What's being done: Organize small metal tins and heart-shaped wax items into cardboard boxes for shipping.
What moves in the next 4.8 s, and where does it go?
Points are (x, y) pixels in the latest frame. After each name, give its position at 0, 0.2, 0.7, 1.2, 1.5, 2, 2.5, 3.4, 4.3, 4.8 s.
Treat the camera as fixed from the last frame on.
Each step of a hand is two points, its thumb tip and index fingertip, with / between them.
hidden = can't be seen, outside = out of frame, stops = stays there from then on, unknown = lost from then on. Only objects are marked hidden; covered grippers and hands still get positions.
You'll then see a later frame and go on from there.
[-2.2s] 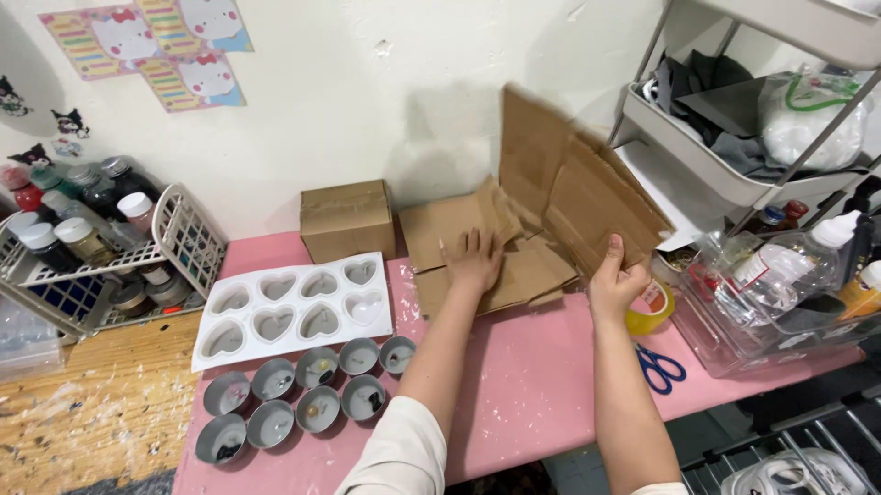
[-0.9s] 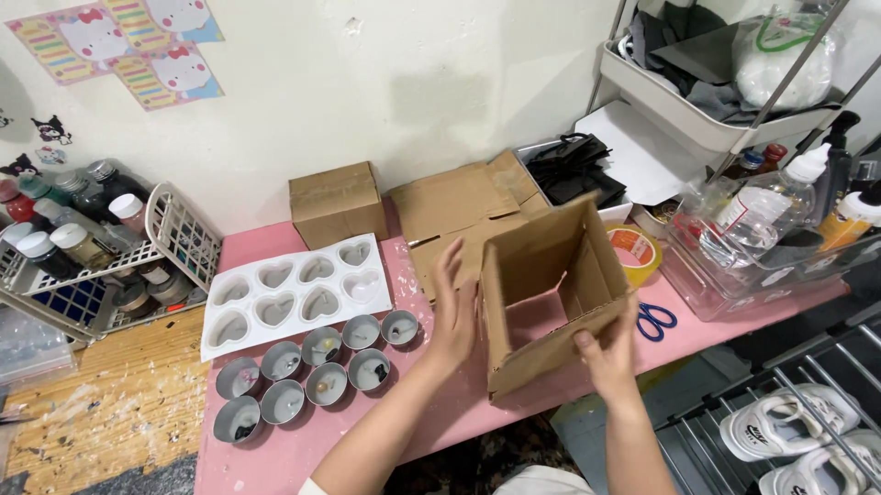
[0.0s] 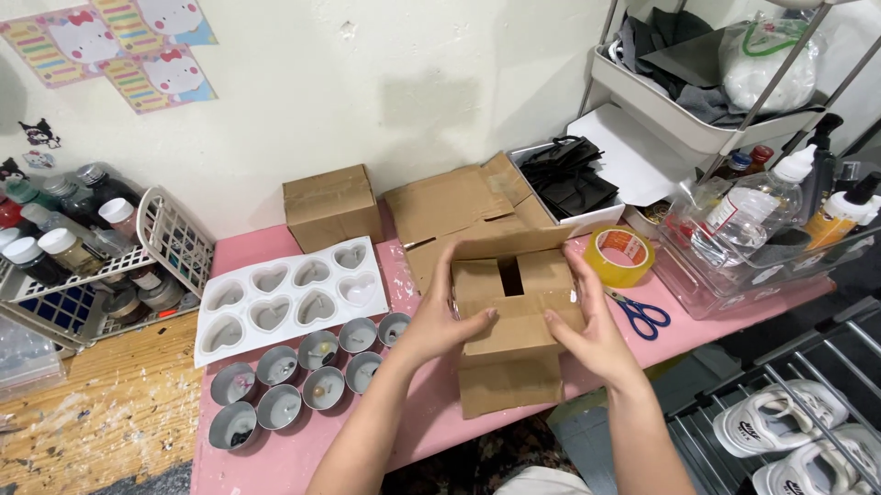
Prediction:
brown cardboard box: (512, 313) (505, 315) (508, 330) (509, 330) (509, 332) (510, 329) (516, 331) (516, 332) (531, 303) (493, 296)
left hand: (492, 313)/(460, 240) (483, 303)/(463, 260) (484, 320)/(489, 289) (502, 358)/(496, 300) (506, 360)/(496, 299) (510, 366)/(493, 298) (505, 366)/(494, 300) (522, 363)/(518, 313) (516, 349)/(471, 301) (479, 357)/(442, 336)
right hand: (549, 317)/(575, 250) (533, 315)/(566, 256) (528, 323)/(535, 274) (531, 323)/(516, 301) (533, 350)/(517, 321) (533, 353)/(520, 314) (519, 361)/(522, 330) (550, 331)/(575, 299) (467, 359)/(473, 320) (608, 290)/(595, 266)

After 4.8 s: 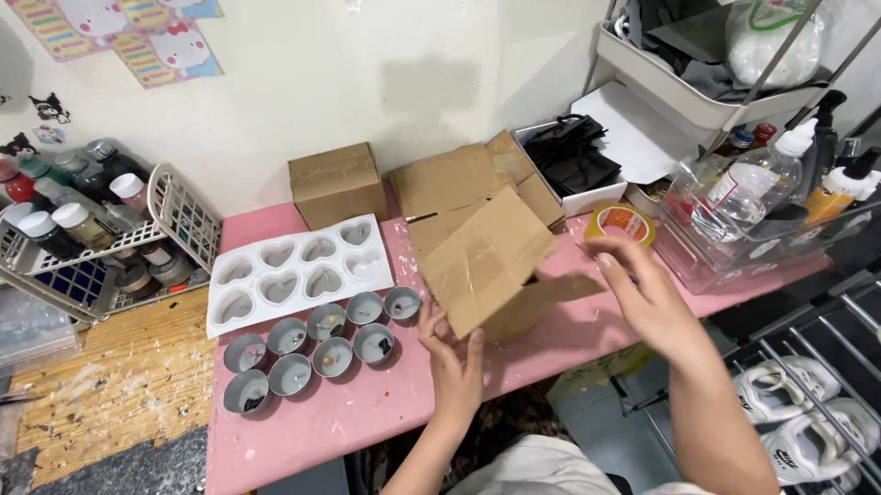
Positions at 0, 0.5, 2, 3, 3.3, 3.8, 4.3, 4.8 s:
brown cardboard box: (493, 272) (531, 293) (545, 286) (534, 290) (533, 292) (545, 283) (529, 265) (507, 275)
small round metal tin: (402, 304) (402, 304) (402, 304) (402, 304) (402, 304) (402, 304) (386, 306) (499, 267)
left hand: (478, 331)/(442, 311) (463, 334)/(450, 305) (534, 332)/(514, 256) (577, 340)/(558, 319) (583, 332)/(561, 315) (539, 332)/(536, 330) (556, 322)/(552, 305) (518, 344)/(523, 313)
right hand: (605, 264)/(593, 240) (545, 308)/(533, 285) (550, 247)/(550, 227) (526, 261)/(534, 246) (528, 263)/(527, 238) (405, 296)/(387, 266) (398, 326)/(379, 288) (491, 284)/(507, 261)

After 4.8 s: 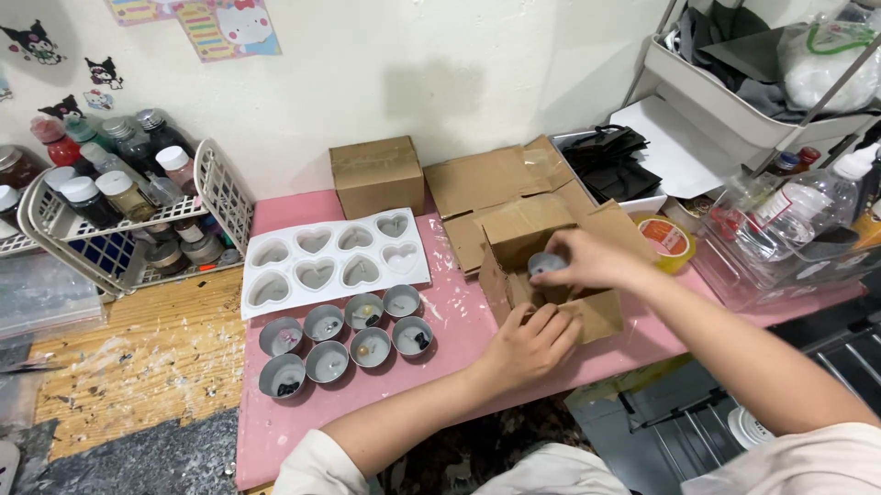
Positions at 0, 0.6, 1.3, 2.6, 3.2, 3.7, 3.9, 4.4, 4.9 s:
brown cardboard box: (557, 275) (555, 279) (555, 279) (561, 265) (559, 270) (558, 274) (549, 313) (555, 288) (556, 286)
small round metal tin: (546, 267) (514, 278) stops
small round metal tin: (412, 337) (412, 337) (431, 333) (555, 266) stops
small round metal tin: (370, 348) (370, 348) (370, 348) (370, 348) (370, 348) (378, 351) (477, 249) (544, 290) (550, 281)
left hand: (565, 346)/(573, 314) (561, 362)/(576, 340) (562, 373)/(578, 340) (555, 368)/(573, 338) (552, 365)/(563, 329) (566, 371)/(573, 326) (555, 374)/(559, 353) (555, 376)/(570, 348) (543, 365)/(539, 347)
right hand: (535, 283)/(549, 262) (524, 238)/(524, 213) (431, 357)/(431, 299) (416, 315)/(386, 287) (414, 352)/(379, 302) (394, 345)/(368, 323) (503, 287)/(489, 218) (546, 316)/(566, 284) (616, 215)/(626, 195)

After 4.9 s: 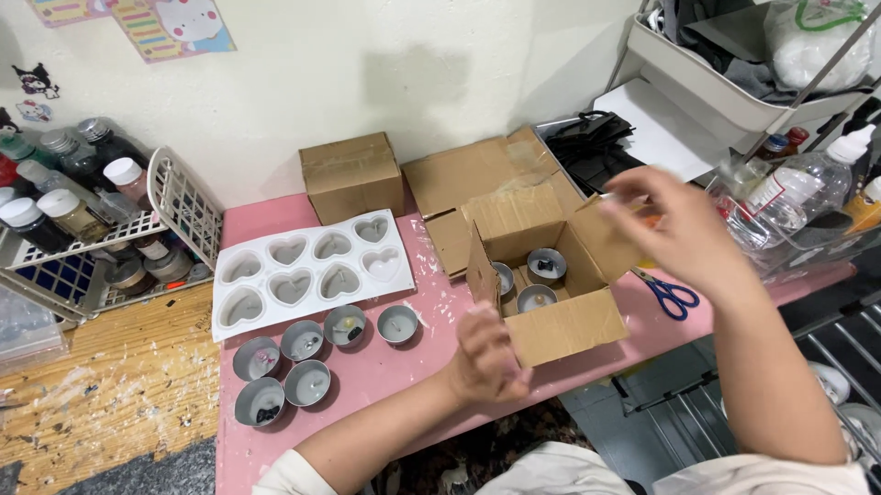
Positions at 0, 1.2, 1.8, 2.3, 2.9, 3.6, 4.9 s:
brown cardboard box: (544, 286) (527, 283) (521, 275) (525, 281) (527, 285) (513, 282) (523, 291)
left hand: (535, 369)/(529, 352) (501, 338)/(504, 318) (482, 299)/(452, 246) (482, 300)/(454, 248) (542, 203)/(525, 192) (518, 184)/(503, 198) (546, 320)/(527, 269)
right hand: (603, 209)/(612, 186) (579, 315)/(576, 302) (543, 222)/(546, 198) (564, 233)/(559, 222) (551, 210)/(559, 194) (542, 227)/(546, 219) (570, 291)/(546, 273)

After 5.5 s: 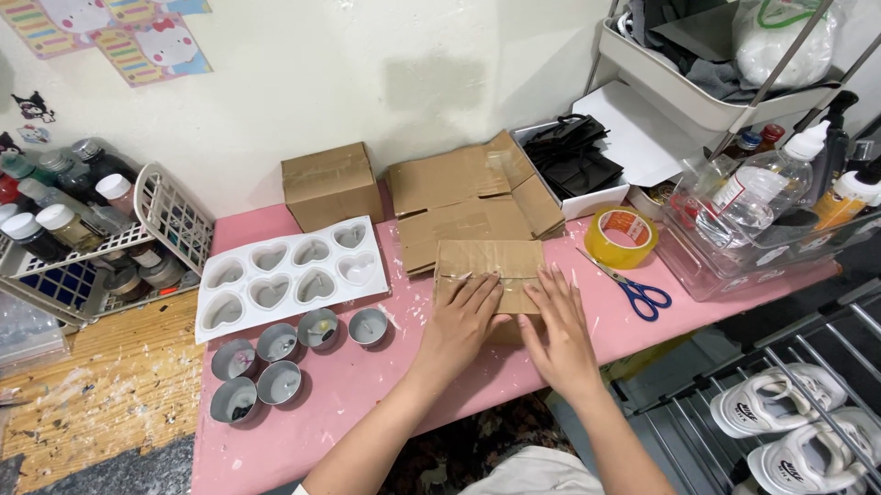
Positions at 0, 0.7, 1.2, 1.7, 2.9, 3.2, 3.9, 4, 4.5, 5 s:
brown cardboard box: (489, 286) (486, 278) (481, 271) (477, 272) (479, 283) (487, 288) (474, 294) (482, 287) (303, 133) (303, 136)
left hand: (506, 317)/(497, 285) (530, 321)/(526, 281) (525, 317)/(525, 286) (530, 318)/(522, 278) (529, 320)/(523, 281) (476, 294)/(459, 273) (429, 280)/(432, 250) (407, 271)/(429, 250) (440, 285)/(437, 272) (454, 286)/(431, 269)
right hand: (523, 321)/(525, 286) (542, 298)/(553, 267) (546, 306)/(550, 277) (544, 294)/(544, 270) (545, 295)/(546, 272) (545, 297)/(545, 273) (521, 340)/(520, 264) (528, 327)/(530, 256) (362, 160)/(361, 95) (355, 145)/(348, 100)

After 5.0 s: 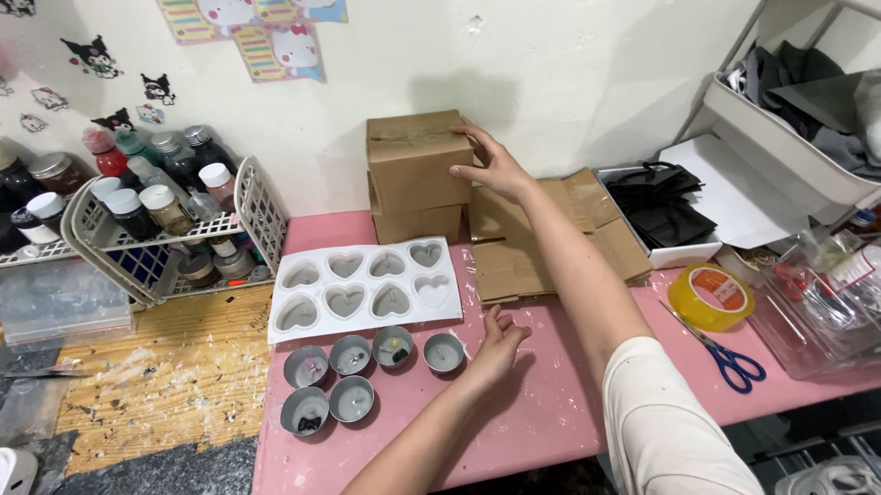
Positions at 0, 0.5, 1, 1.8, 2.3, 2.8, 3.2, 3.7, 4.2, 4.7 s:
flattened cardboard box: (551, 237) (551, 237) (551, 237) (545, 236) (544, 179) (633, 245) (590, 338) (584, 329) (594, 330) (598, 313)
left hand: (524, 330)/(496, 306) (526, 332)/(495, 307) (528, 336)/(498, 308) (520, 340)/(495, 309) (515, 339)/(520, 313) (502, 314)/(467, 271) (526, 341)/(489, 280) (501, 311)/(482, 279) (512, 330)/(481, 294) (538, 353)/(499, 284)
right hand: (452, 174)/(452, 129) (445, 172)/(452, 137) (438, 170)/(442, 138) (553, 306)/(535, 257) (607, 234)/(602, 213) (688, 303)/(727, 273) (616, 384)/(673, 330) (643, 389)/(656, 372) (641, 395)/(646, 383) (609, 402)/(628, 371)

